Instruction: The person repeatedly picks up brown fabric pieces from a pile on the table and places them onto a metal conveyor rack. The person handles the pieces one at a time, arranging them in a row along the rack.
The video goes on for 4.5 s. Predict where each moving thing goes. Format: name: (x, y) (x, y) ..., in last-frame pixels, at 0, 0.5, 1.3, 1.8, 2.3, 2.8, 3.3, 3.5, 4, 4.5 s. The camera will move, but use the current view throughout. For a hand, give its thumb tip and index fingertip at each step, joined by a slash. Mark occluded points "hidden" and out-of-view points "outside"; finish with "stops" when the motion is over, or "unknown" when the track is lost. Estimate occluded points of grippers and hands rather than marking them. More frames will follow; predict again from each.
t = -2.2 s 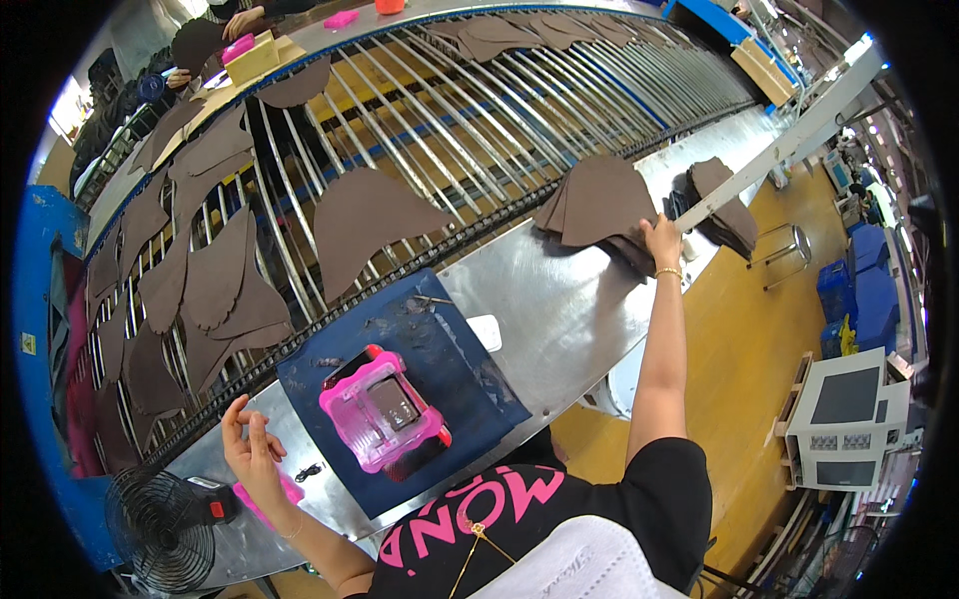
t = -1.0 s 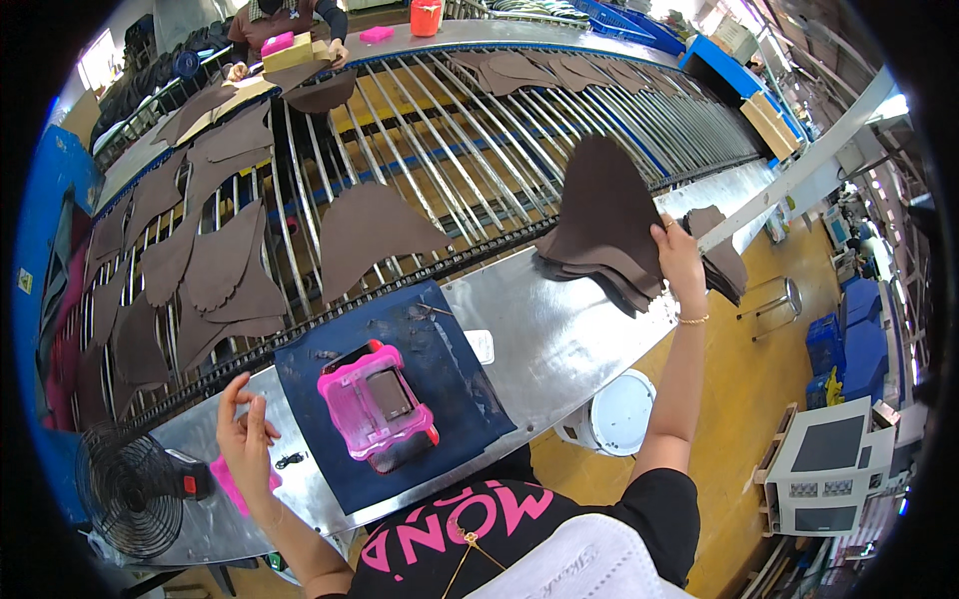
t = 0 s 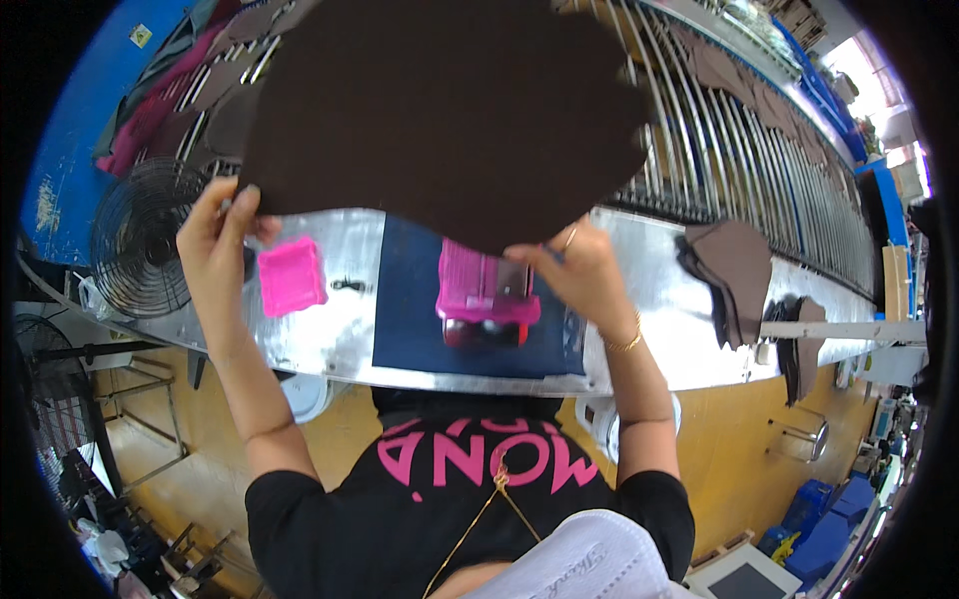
brown scalloped fabric piece: (442, 112) (541, 259) (789, 170) (533, 66) (461, 120) stops
brown scalloped fabric piece: (736, 265) (736, 265) (736, 265) (736, 265) (736, 265) (736, 265) (747, 262) (784, 196) (522, 77) (485, 189)
left hand: (254, 192)/(257, 189) (415, 256)/(417, 250) (619, 118)/(620, 89) (335, 180)/(316, 150) (336, 198)/(319, 172) (388, 190)/(380, 164) (378, 201)/(373, 177) (429, 171)/(426, 137) (318, 135)/(326, 131) (325, 233)/(327, 225)
right hand: (512, 255)/(537, 251) (614, 302)/(612, 293) (800, 241)/(799, 245) (576, 116)/(589, 106) (622, 148)/(630, 148) (747, 302)/(764, 304) (767, 314)/(775, 306) (796, 289)/(803, 277) (585, 223)/(591, 201) (572, 267)/(568, 258)

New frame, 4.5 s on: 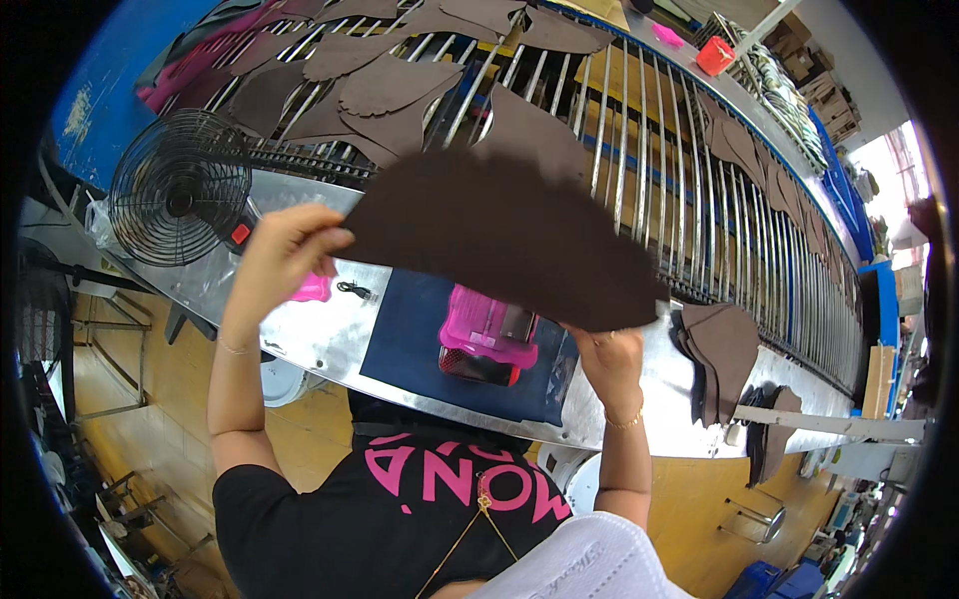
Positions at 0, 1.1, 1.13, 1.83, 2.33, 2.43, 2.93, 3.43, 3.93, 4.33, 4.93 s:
brown scalloped fabric piece: (502, 232) (643, 170) (627, 161) (518, 124) stops
brown scalloped fabric piece: (725, 349) (725, 349) (725, 349) (725, 349) (725, 349) (725, 349) (725, 349) (725, 349) (737, 349) (749, 240) (480, 210)
left hand: (342, 237)/(346, 230) (714, 100)/(709, 99) (703, 93)/(698, 91) (392, 115)/(366, 62) (380, 160)/(357, 109) (383, 162)/(360, 109) (390, 169)/(361, 112) (390, 184)/(364, 126) (412, 188)/(390, 128) (513, 223)/(507, 144) (293, 193)/(298, 177)
right hand: (566, 324)/(564, 315) (677, 245)/(700, 236) (657, 223)/(670, 226) (574, 153)/(577, 174) (732, 373)/(736, 388) (729, 380)/(736, 392) (726, 381)/(737, 387) (726, 378)/(739, 386) (742, 391)/(748, 393) (765, 333)/(769, 320) (531, 301)/(527, 280)

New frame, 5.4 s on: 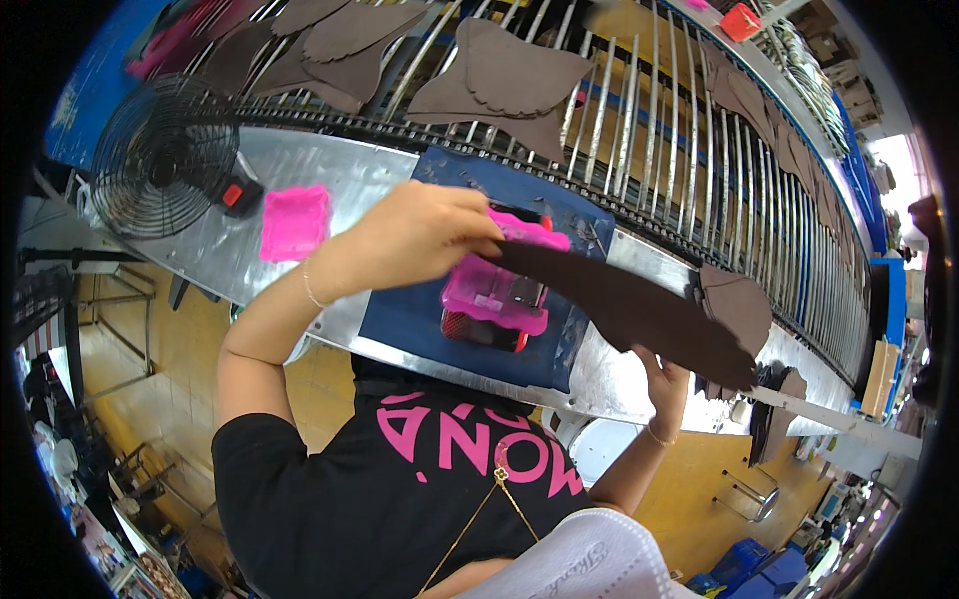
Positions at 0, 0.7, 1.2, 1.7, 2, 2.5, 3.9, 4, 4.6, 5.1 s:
brown scalloped fabric piece: (637, 307) (717, 256) (473, 5) (438, 9) (418, 4) stops
brown scalloped fabric piece: (737, 304) (737, 304) (737, 304) (737, 304) (737, 304) (737, 304) (672, 135) (614, 117) (552, 254) (733, 367)
left hand: (473, 248)/(488, 239) (676, 198)/(683, 184) (439, 31)/(436, 23) (403, 17)/(400, 25) (368, 11)/(364, 18) (326, 73)/(330, 62) (493, 149)/(497, 140) (394, 111)/(394, 116) (405, 212)/(408, 204) (665, 352)/(729, 260)
right hand: (636, 347)/(639, 337) (807, 323)/(820, 294) (758, 323)/(768, 311) (757, 378)/(763, 370) (748, 371)/(749, 371) (731, 356)/(741, 372) (719, 286)/(728, 264) (631, 263)/(647, 243) (609, 314)/(610, 299) (773, 439)/(771, 433)

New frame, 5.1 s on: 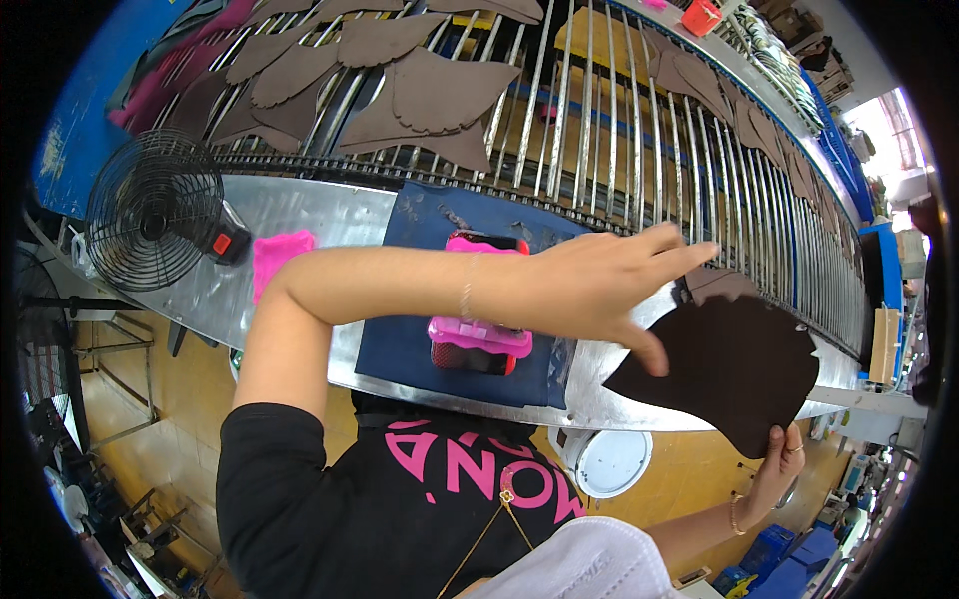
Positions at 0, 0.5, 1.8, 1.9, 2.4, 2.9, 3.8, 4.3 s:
brown scalloped fabric piece: (727, 364) (546, 108) hidden hidden (422, 100) stops
brown scalloped fabric piece: (722, 285) (722, 285) (602, 119) (529, 122) (516, 244) (722, 320) (569, 151) (569, 151)
left hand: (648, 361)/(702, 265) (481, 74)/(484, 73) (384, 135)/(389, 136) (305, 151)/(313, 144) (341, 242)/(341, 236) (553, 312)/(571, 297) (304, 181)/(286, 141) (338, 172)/(329, 136)
right hand: (774, 429)/(772, 423) (758, 361)/(763, 359) (623, 262)/(641, 242) (553, 278)/(562, 257) (578, 321)/(582, 311) (738, 389)/(737, 381) (694, 239)/(707, 237) (732, 347)/(749, 352)

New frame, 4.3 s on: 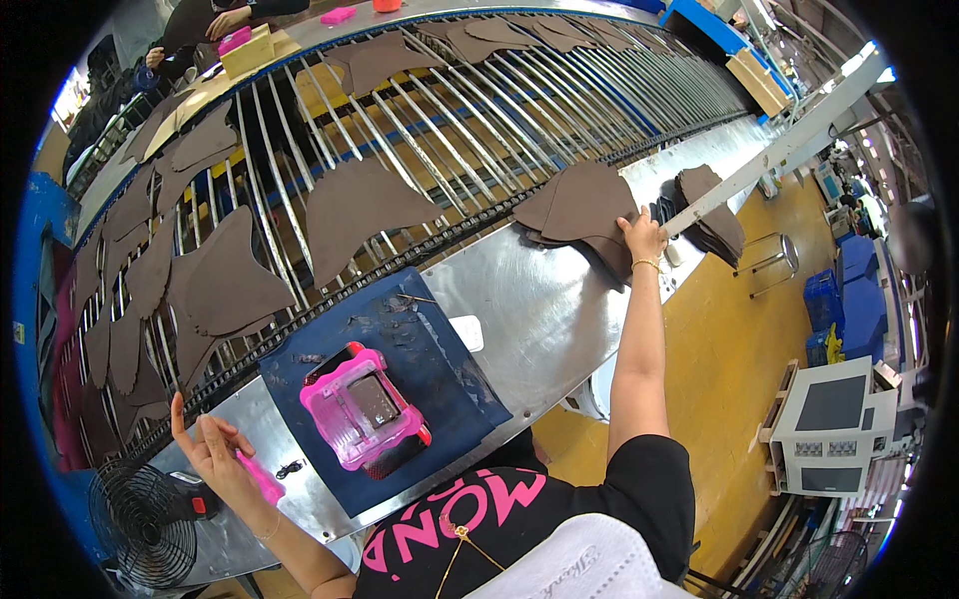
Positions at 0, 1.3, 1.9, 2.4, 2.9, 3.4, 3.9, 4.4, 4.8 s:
brown scalloped fabric piece: (590, 205) (252, 320) (464, 325) (526, 222) (303, 205) (303, 233) stops
brown scalloped fabric piece: hidden (576, 211) (576, 211) (576, 211) (576, 211) (576, 211) (576, 211) (587, 200) (327, 213)
left hand: (200, 417)/(178, 394) (180, 464)/(177, 455) (312, 419)/(309, 406) (361, 291)/(341, 258) (185, 442)/(156, 427) (195, 431)/(167, 413) (210, 409)/(184, 388) (211, 409)/(187, 384) (233, 353)/(233, 325)
right hand: (624, 221)/(643, 211) (363, 386)/(358, 374) (508, 331)/(506, 322) (635, 196)/(639, 169) (350, 209)/(350, 199) (494, 195)/(498, 190) (612, 227)/(627, 221) (628, 204)/(633, 205) (461, 229)/(472, 203)

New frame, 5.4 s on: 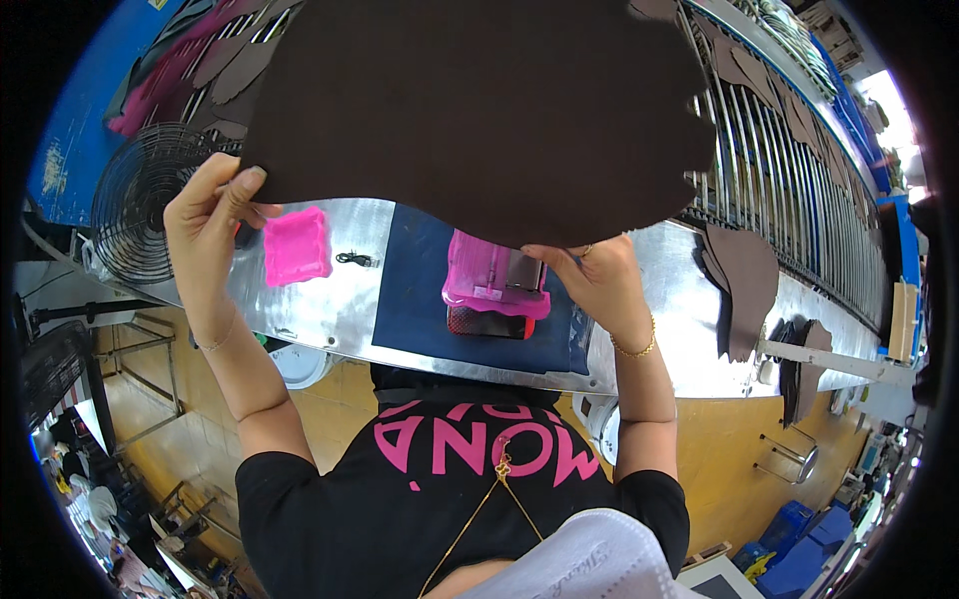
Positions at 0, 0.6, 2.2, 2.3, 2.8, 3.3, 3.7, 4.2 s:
brown scalloped fabric piece: (479, 112) (643, 314) (540, 84) stops
brown scalloped fabric piece: (745, 274) (745, 274) (745, 274) (745, 274) (789, 218) (549, 62) (465, 115) (606, 273)
left hand: (254, 174)/(253, 164) (513, 261)/(518, 248) (454, 72)/(435, 65) (430, 77)/(419, 65) (464, 106)/(456, 63) (334, 99)/(345, 87) (274, 180)/(262, 189) (461, 235)/(467, 223)
right hand: (533, 252)/(542, 254) (685, 350)/(682, 335) (734, 309)/(745, 328) (736, 312)/(749, 331) (808, 288)/(811, 276) (597, 235)/(601, 234) (529, 255)/(534, 246) (631, 322)/(641, 316)

